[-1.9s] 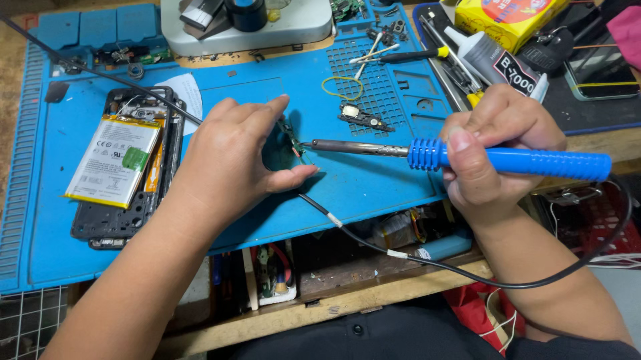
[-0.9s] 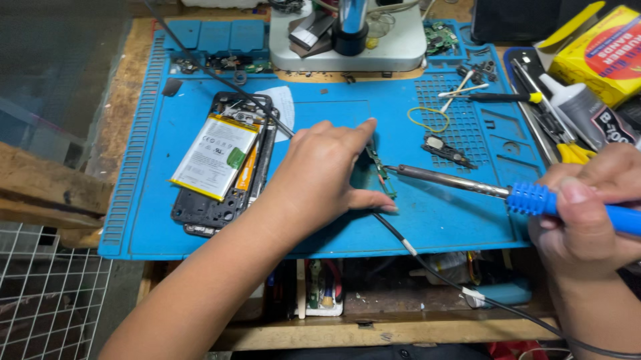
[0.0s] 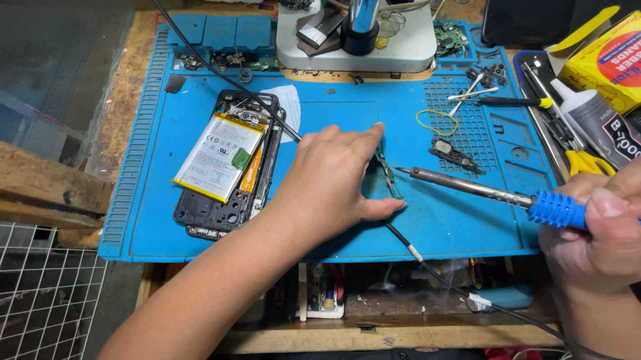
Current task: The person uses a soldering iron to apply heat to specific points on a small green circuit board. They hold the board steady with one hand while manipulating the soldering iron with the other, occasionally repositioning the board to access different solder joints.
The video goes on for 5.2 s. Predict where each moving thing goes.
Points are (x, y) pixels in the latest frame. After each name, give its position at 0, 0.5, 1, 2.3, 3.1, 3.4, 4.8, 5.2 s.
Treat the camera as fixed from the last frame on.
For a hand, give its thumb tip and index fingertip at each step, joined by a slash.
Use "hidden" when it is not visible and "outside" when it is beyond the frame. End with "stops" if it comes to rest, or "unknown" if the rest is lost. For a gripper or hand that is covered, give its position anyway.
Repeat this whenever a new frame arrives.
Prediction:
blue-handled soldering iron: (552, 209) (542, 221) (526, 253) (509, 273) (541, 238) (529, 244) (515, 260) (509, 257)
right hand: (599, 208)/(599, 226) (592, 219)/(595, 229) (556, 258)/(573, 269) (536, 295)/(558, 299) (595, 247)/(606, 243) (574, 247)/(583, 262) (550, 265)/(565, 279) (537, 270)/(557, 280)

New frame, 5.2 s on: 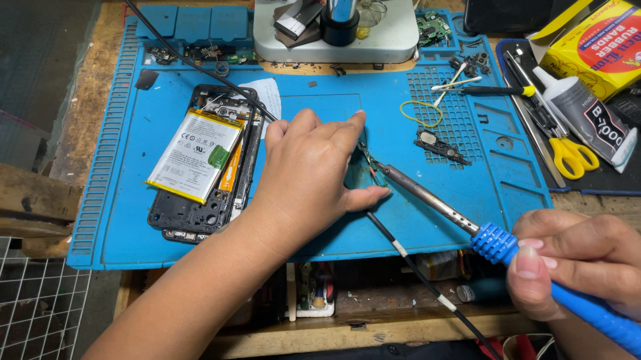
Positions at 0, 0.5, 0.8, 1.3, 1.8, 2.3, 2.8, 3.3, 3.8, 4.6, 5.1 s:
blue-handled soldering iron: (494, 244) (491, 243) (505, 244) (508, 242) (506, 229) (507, 233) (501, 235) stops
right hand: (522, 255)/(541, 265) (519, 257)/(542, 259) (538, 249)/(554, 262) (544, 247)/(544, 264) (537, 243)/(563, 254) (535, 234)/(568, 241) (532, 239)/(566, 247) (531, 245)/(566, 252) (534, 237)/(565, 246) (530, 240)/(563, 249) (528, 242)/(560, 253)

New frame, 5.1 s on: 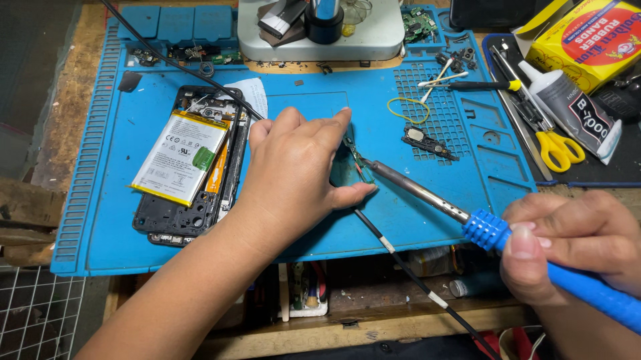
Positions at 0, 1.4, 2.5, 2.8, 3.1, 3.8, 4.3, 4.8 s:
blue-handled soldering iron: (486, 230) (505, 224) (503, 221) (496, 219) (505, 221) stops
left hand: (366, 195)/(346, 114) (363, 196)/(370, 103) (364, 194)/(358, 105) (364, 194)/(356, 104) (363, 194)/(355, 105) (364, 194)/(357, 104) (364, 194)/(358, 105) (363, 194)/(365, 103)
right hand: (513, 237)/(543, 247) (550, 233)/(563, 238) (547, 221)/(563, 226) (537, 217)/(560, 225) (548, 224)/(566, 229) (546, 226)/(564, 225) (549, 224)/(567, 229) (551, 217)/(568, 223)

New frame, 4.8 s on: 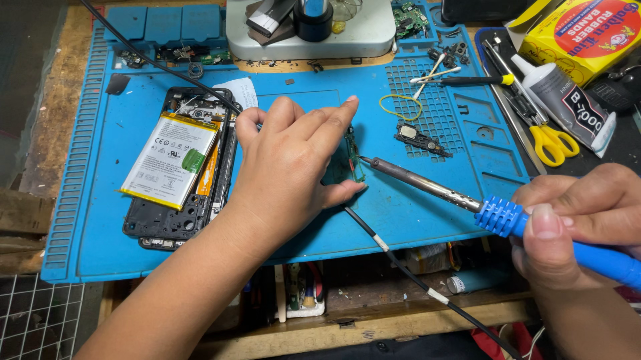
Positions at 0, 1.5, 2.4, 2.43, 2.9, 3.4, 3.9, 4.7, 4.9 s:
blue-handled soldering iron: (500, 217) (501, 214) (500, 214) (500, 214) (539, 196) (524, 165) (517, 166) (515, 168) (514, 171)
left hand: (356, 194)/(355, 101) (356, 193)/(355, 100) (356, 193)/(355, 100) (356, 193)/(355, 100) (352, 186)/(350, 101) (357, 199)/(351, 112) (356, 199)/(348, 117) (356, 199)/(355, 115) (355, 198)/(359, 112)
right hand: (546, 214)/(563, 220) (545, 209)/(563, 220) (542, 207)/(558, 218) (541, 207)/(557, 218) (603, 187)/(599, 204) (575, 138)/(591, 165) (566, 139)/(585, 160) (560, 142)/(581, 162) (560, 143)/(580, 162)

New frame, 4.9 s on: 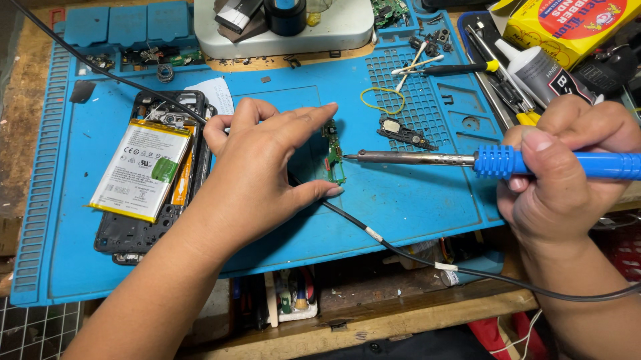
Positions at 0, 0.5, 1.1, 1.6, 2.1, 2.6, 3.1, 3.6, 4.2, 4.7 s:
blue-handled soldering iron: (495, 162) (493, 164) (492, 164) (493, 163) (495, 163) (494, 164) (503, 160) (501, 161) (495, 172) (490, 186)
right hand: (539, 132)/(560, 150) (538, 134)/(566, 145) (535, 132)/(562, 146) (538, 132)/(566, 147) (539, 133)/(567, 145) (538, 133)/(566, 148) (553, 133)/(577, 146) (551, 133)/(575, 145) (543, 146)/(568, 157) (536, 168)/(560, 176)

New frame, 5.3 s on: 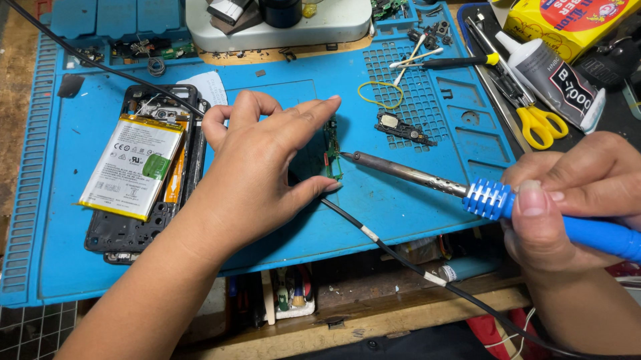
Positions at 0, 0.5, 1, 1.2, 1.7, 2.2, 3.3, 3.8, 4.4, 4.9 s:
blue-handled soldering iron: (487, 200) (487, 202) (570, 129) (585, 111) (583, 119) (535, 130) (502, 143) (500, 144) (497, 155) (496, 157)
left hand: (333, 194)/(336, 103) (333, 194)/(337, 103) (339, 192)/(329, 101) (338, 194)/(326, 98) (338, 195)/(318, 115) (338, 198)/(325, 108) (340, 197)/(329, 110) stops
right hand: (530, 185)/(547, 196) (533, 188)/(555, 200) (633, 122)/(602, 148) outside/(596, 137) outside/(609, 146) (630, 101)/(611, 130) (560, 103)/(583, 126) (557, 106)/(583, 126) (552, 119)/(585, 133) (551, 123)/(583, 135)

